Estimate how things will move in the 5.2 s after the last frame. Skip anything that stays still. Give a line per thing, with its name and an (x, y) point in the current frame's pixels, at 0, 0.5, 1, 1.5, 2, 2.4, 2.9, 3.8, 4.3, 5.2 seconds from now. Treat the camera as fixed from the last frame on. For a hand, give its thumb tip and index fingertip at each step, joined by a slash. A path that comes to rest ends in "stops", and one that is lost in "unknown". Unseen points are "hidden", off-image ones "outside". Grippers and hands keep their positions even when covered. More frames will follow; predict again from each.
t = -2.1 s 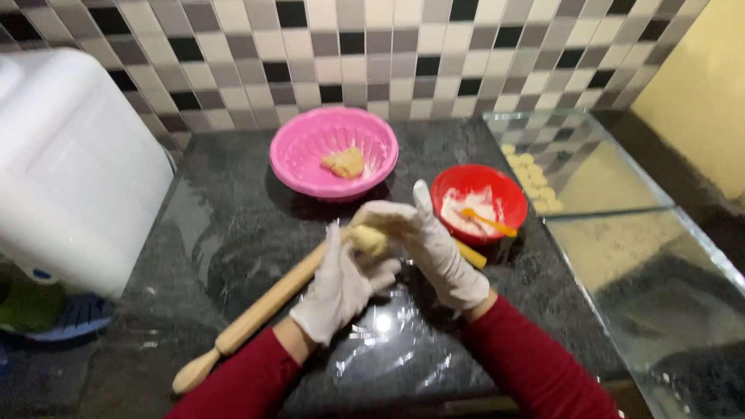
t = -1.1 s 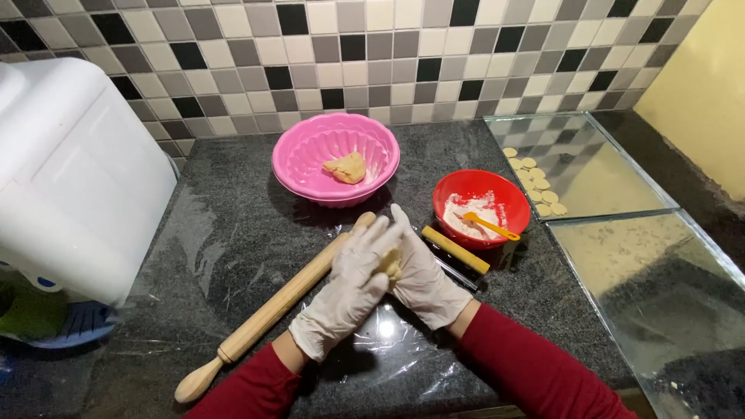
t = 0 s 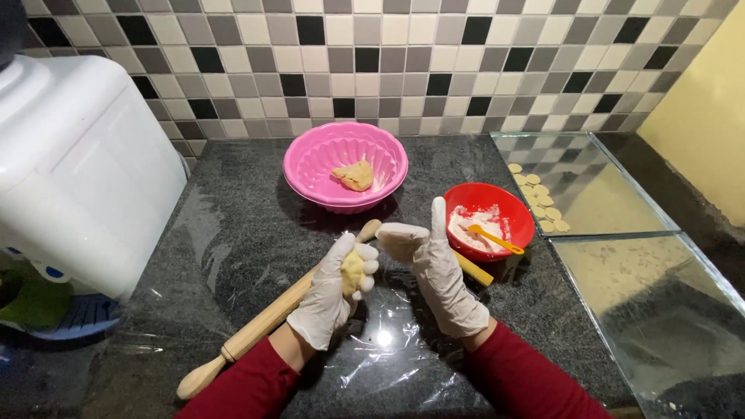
pale yellow piece of dough: (352, 272) (392, 267) (415, 272) (356, 269) (388, 268) (414, 276) (361, 289) (388, 270) (408, 272) (357, 284)
left hand: (350, 224)/(377, 244) (396, 257)/(404, 227) (358, 233)/(383, 211) (355, 236)/(373, 242) (387, 265)/(380, 223) (362, 248)/(363, 203) (347, 238)/(385, 253) (394, 269)/(395, 232) (352, 244)/(369, 217) (362, 230)/(373, 258)
right hand: (445, 203)/(384, 225) (405, 223)/(366, 252) (405, 225)/(391, 231) (445, 200)/(360, 226) (402, 228)/(380, 256) (408, 219)/(394, 246) (431, 232)/(362, 237) (396, 226)/(353, 244) (392, 248)/(383, 225) (407, 218)/(354, 246)

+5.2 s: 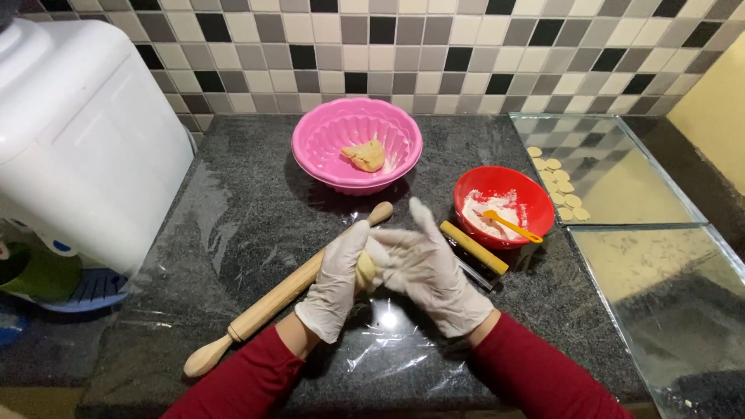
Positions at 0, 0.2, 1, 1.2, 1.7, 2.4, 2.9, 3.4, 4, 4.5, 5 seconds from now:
pale yellow piece of dough: (365, 270) (388, 246) (400, 222) (374, 231) (394, 248) (390, 255) (394, 262) (378, 229) (382, 256) (391, 260) (394, 261)
left hand: (372, 214)/(383, 243) (367, 218)/(383, 215) (368, 226)/(393, 225) (369, 227)/(381, 224) (398, 243)/(400, 234) (387, 249)/(394, 249) (419, 285)/(407, 257) (387, 229)/(387, 225) (383, 225)/(394, 229) (409, 264)/(393, 250) (423, 267)/(406, 251)
right hand: (419, 203)/(362, 230) (406, 203)/(358, 223) (442, 188)/(401, 196) (402, 201)/(396, 201) (379, 213)/(375, 224) (381, 234)/(388, 241) (382, 234)/(384, 236) (387, 202)/(373, 224) (375, 247)/(389, 256) (382, 226)/(388, 242) (375, 237)/(380, 242)

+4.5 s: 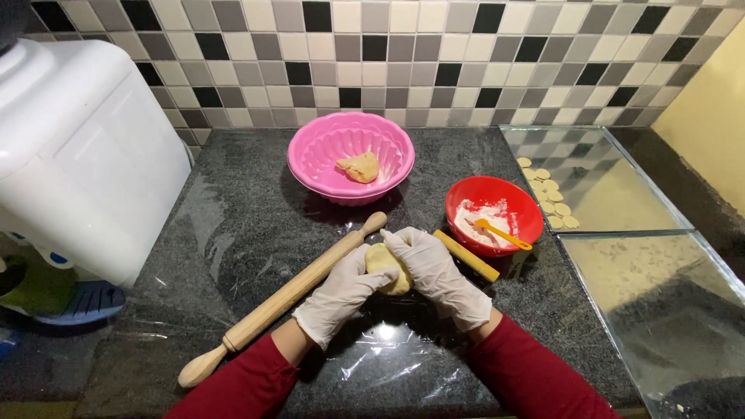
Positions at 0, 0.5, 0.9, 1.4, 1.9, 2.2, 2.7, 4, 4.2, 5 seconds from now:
pale yellow piece of dough: (388, 268) (390, 268) (389, 260) (367, 244) (374, 249) (379, 254) (388, 261) (404, 232) (399, 235) (401, 239)
left hand: (405, 271)/(389, 258) (418, 274)/(401, 258) (406, 257)/(395, 246) (396, 236)/(377, 226) (395, 243)/(380, 227) (395, 246)/(384, 232) (389, 242)/(392, 251) (398, 228)/(395, 222) (396, 221)/(395, 217) (396, 239)/(392, 228)
right hand: (378, 234)/(384, 250) (372, 245)/(377, 249) (381, 207)/(374, 236) (376, 243)/(381, 252) (371, 245)/(378, 247) (377, 240)/(386, 251) (388, 232)/(395, 251) (384, 219)/(390, 211) (387, 211)/(392, 212) (407, 217)/(413, 223)

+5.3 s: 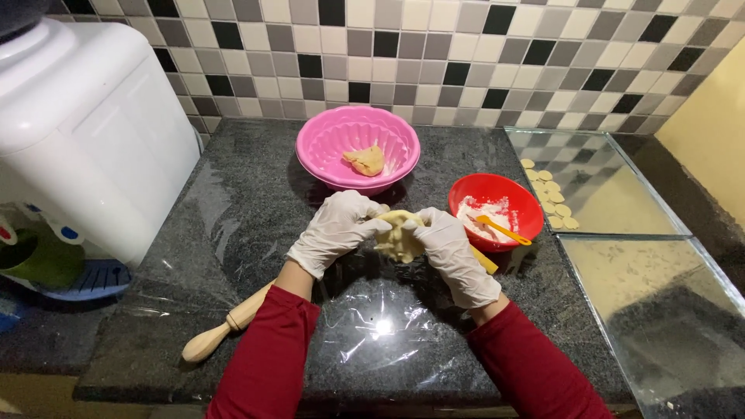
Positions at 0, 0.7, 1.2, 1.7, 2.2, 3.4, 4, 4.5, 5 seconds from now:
pale yellow piece of dough: (399, 235) (401, 238) (407, 238) (403, 236) (411, 218) (412, 215) (402, 234) (406, 232) (409, 232)
left hand: (394, 226)/(388, 227) (399, 239)/(384, 240) (412, 233)/(396, 235) (404, 217)/(394, 236) (414, 234)/(400, 226) (404, 213)/(408, 200) (407, 211)/(412, 203) (410, 216)/(408, 210) (411, 221)/(413, 196)
right hand: (403, 220)/(410, 225) (403, 207)/(403, 219) (406, 212)/(404, 212) (398, 220)/(408, 218) (410, 202)/(412, 198) (428, 203)/(425, 205) (406, 215)/(405, 216) (407, 218)/(407, 214) (412, 216)/(410, 212)

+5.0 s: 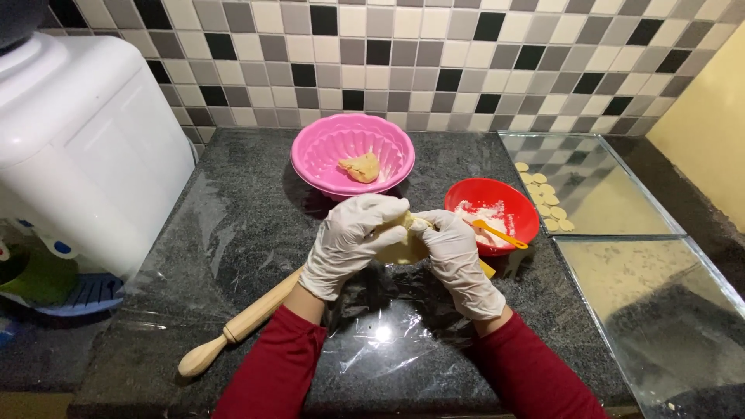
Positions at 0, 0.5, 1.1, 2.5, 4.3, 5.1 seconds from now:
left hand: (407, 227)/(409, 202) (408, 224)/(410, 221) (401, 209)/(401, 211) (413, 212)/(408, 222) (433, 246)/(426, 215) (390, 218)/(388, 189)
right hand: (408, 222)/(406, 218) (409, 223)/(409, 224) (407, 215)/(403, 210) (399, 216)/(395, 227) (377, 250)/(373, 209) (427, 202)/(407, 195)

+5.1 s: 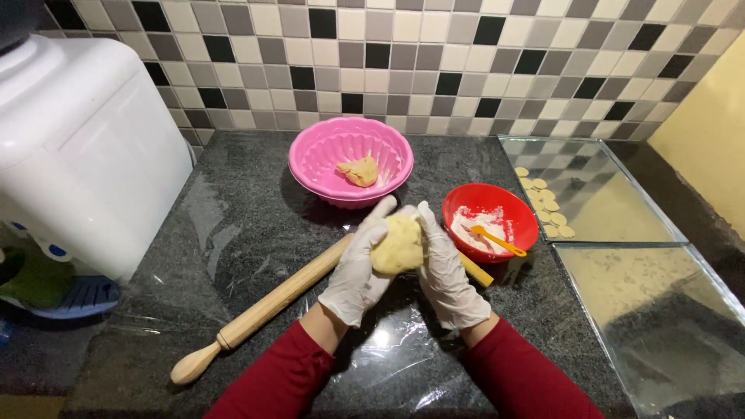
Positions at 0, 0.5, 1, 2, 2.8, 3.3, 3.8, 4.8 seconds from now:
pale yellow piece of dough: (397, 243) (395, 232) (398, 237) (402, 240) (403, 243) (398, 250) (411, 236) (401, 223)
left hand: (387, 224)/(385, 194) (397, 220)/(392, 200) (410, 229)/(403, 215) (412, 223)/(412, 218) (405, 224)/(400, 213) (395, 217)/(396, 212) (417, 241)/(413, 233) (406, 227)/(401, 223)
right hand: (424, 208)/(404, 200) (391, 230)/(399, 226) (400, 236)/(405, 231) (396, 235)/(401, 229) (401, 233)/(408, 227) (392, 240)/(397, 231) (415, 217)/(416, 214) (414, 217)/(422, 183)

